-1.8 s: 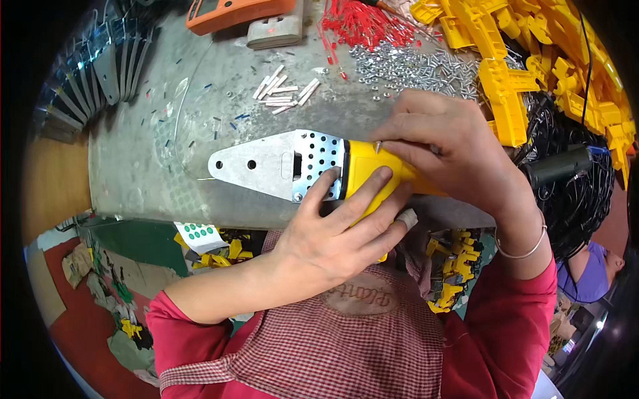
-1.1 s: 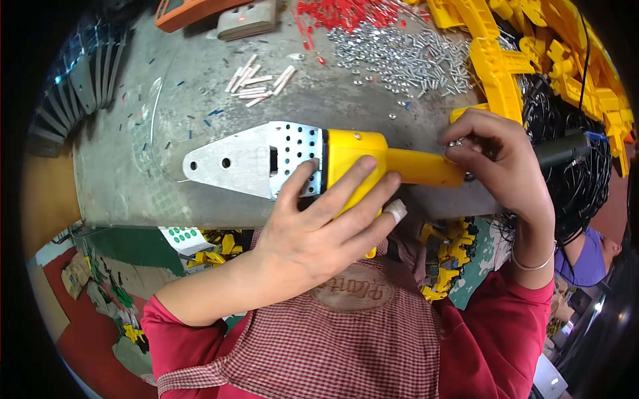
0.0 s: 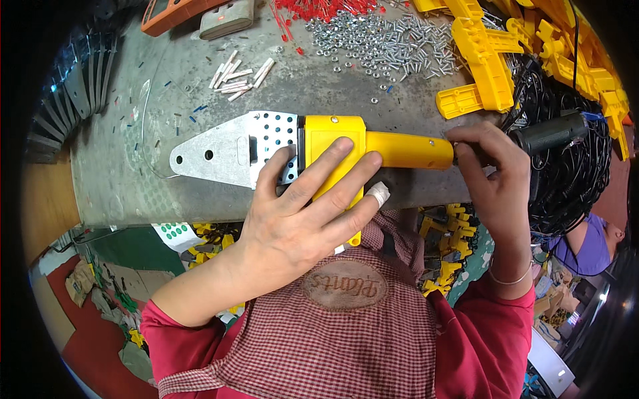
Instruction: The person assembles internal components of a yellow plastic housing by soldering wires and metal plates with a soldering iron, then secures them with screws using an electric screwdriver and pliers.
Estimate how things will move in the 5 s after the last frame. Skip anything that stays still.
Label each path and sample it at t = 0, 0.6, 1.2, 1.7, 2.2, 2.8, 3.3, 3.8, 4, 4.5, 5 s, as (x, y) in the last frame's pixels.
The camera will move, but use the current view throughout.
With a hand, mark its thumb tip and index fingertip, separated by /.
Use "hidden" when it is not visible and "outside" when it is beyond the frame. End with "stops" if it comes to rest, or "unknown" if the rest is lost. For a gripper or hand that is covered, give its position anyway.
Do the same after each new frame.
yellow pipe welder with metal plate and cord: (308, 148) (306, 147) (307, 144) (309, 144) (317, 138) (317, 136) (314, 138) (333, 141) (327, 166) (299, 154) (300, 143)
few small silver screws: (452, 144) hidden hidden (427, 167) hidden hidden hidden (453, 148) hidden hidden hidden
left hand: (333, 221)/(370, 198) (337, 219)/(369, 195) (337, 219)/(370, 195) (337, 220)/(370, 196) (341, 219)/(377, 188) (319, 222)/(379, 181) (316, 220)/(368, 180) (342, 214)/(373, 199) (343, 220)/(374, 210) (342, 238)/(363, 199) (403, 166)/(425, 134)
right hand: (464, 150)/(454, 133) (437, 173)/(445, 160) (438, 168)/(445, 161) (437, 173)/(441, 163) (362, 244)/(365, 238) (371, 245)/(372, 235) (327, 258)/(320, 242) (458, 128)/(464, 132) (471, 73)/(479, 75) (556, 149)/(557, 147) (546, 129)/(571, 143)

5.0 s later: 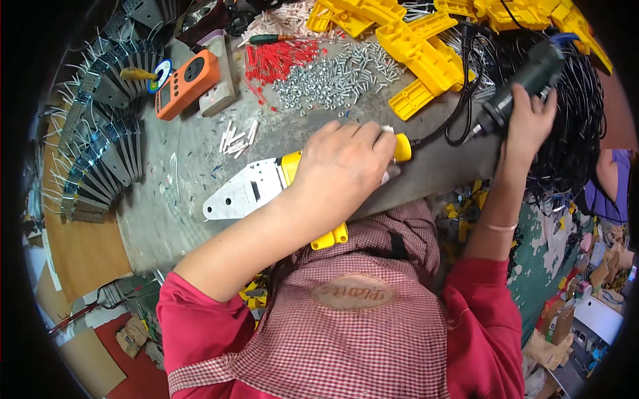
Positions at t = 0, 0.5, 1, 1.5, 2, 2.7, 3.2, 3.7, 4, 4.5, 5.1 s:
yellow pipe welder with metal plate and cord: (290, 176) (289, 174) (288, 175) (304, 176) (304, 175) (300, 169) (300, 169) (307, 159) (321, 155) (329, 153) (297, 146)
dark electric screwdriver: (521, 88) (520, 105) (449, 106) (326, 119) (311, 119) (353, 160) (343, 140) (183, 137) (205, 108) (202, 132) (246, 263)
left hand: (380, 171)/(384, 138) (375, 171)/(384, 141) (369, 170)/(379, 142) (385, 172)/(388, 145) (383, 168)/(390, 142) (374, 158)/(387, 130) (334, 228)/(348, 200) (334, 223)/(347, 199) (341, 222)/(355, 201) (351, 228)/(361, 205) (329, 202)/(338, 165)
right hand: (514, 84)/(548, 85) (536, 113)/(537, 70) (591, 163)/(519, 48) (547, 193)/(464, 57) (518, 201)/(437, 65) (542, 246)/(490, 64) (559, 191)/(441, 29) outside (242, 33)/(234, 40) (181, 20)/(209, 50) (319, 297)/(286, 279)

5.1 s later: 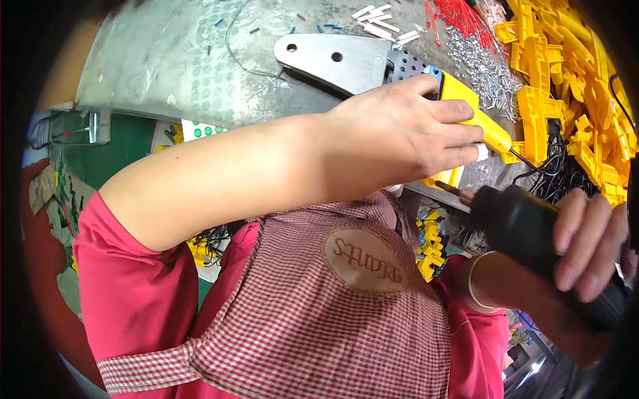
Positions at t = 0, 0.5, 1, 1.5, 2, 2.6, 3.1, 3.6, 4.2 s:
yellow pipe welder with metal plate and cord: (444, 98) (446, 96) (444, 99) (418, 106) (383, 102) (416, 109) (407, 100) (406, 99) (493, 118)
dark electric screwdriver: (547, 244) (472, 249) (537, 242) (586, 263) (589, 231) (597, 213) stops
yellow plastic housing half: (535, 120) (535, 120) (535, 120) (535, 120) (535, 120) (532, 119) (515, 109) (527, 113) (527, 113)
left hand: (423, 169)/(471, 151) (441, 166)/(458, 157) (437, 172)/(463, 153) (421, 188)/(446, 171) (398, 199)/(426, 169) (420, 133)/(442, 78) (419, 115)/(423, 72) (409, 113)/(427, 76) (479, 141)/(513, 135)
right hand: (617, 292)/(608, 282) (553, 376)/(596, 273) (564, 350)/(597, 251) (588, 289)/(594, 261) (608, 230)/(601, 209) (543, 169)/(541, 166) (529, 177)/(531, 173) (561, 176)/(561, 173) (557, 191)/(563, 184)

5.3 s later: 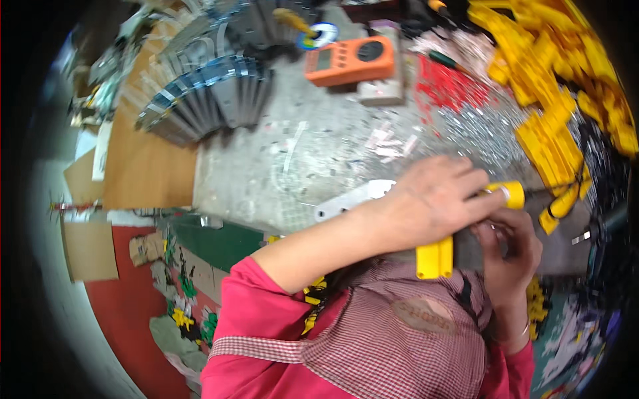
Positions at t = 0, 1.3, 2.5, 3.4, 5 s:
yellow pipe welder with metal plate and cord: (414, 204) (410, 200) (418, 213) (417, 217) (424, 215)
dark electric screwdriver: hidden (626, 225) (557, 194) (555, 229) (556, 233)
left hand: (471, 210)/(494, 192) (430, 215)/(426, 150) (402, 233)/(405, 190) (413, 238)/(407, 190) (402, 236)/(401, 223)

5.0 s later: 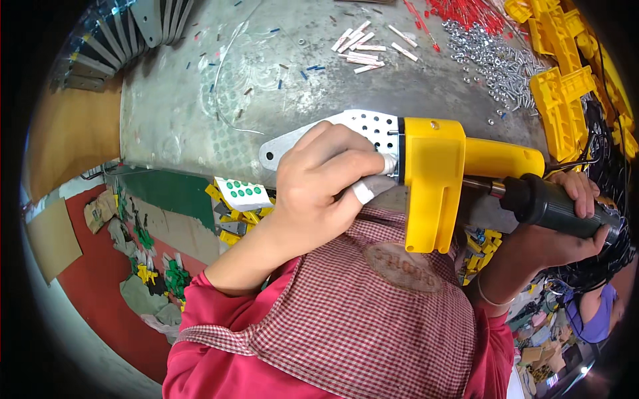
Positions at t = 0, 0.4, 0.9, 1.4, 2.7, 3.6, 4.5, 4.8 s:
yellow pipe welder with metal plate and cord: (407, 153) (397, 155) (383, 170) (399, 159) (383, 162) (358, 175) (273, 74) (309, 55)
dark electric screwdriver: (559, 209) (548, 220) (555, 226) (565, 187) (550, 196) (623, 209) stops
left hand: (380, 179)/(381, 162) (373, 185)/(371, 178) (481, 143)/(479, 134) (362, 135)/(350, 126) (357, 153)/(363, 133) (325, 202)/(298, 144) (209, 94)/(191, 74) (187, 156)/(166, 150)
right hand: (604, 232)/(597, 195) (602, 243)/(597, 205) (611, 265)/(615, 213) (615, 222)/(609, 177) (617, 216)/(603, 169) unknown

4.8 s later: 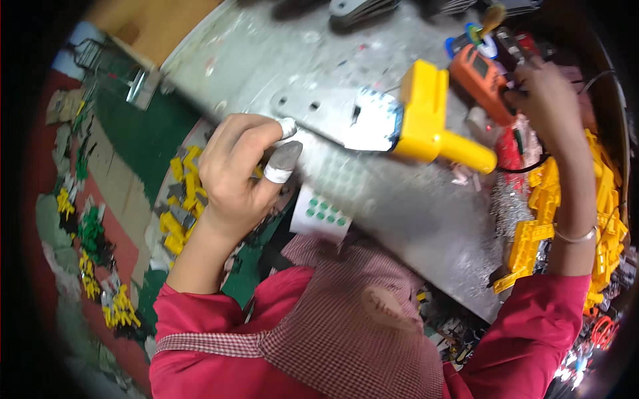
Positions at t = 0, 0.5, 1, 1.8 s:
left hand: (297, 148)/(285, 126) (335, 230)/(334, 202) (320, 239)/(317, 197) (332, 149)/(329, 112)
right hand: (514, 91)/(522, 79) (351, 233)/(359, 221) (342, 238)/(349, 230) (529, 96)/(526, 84)

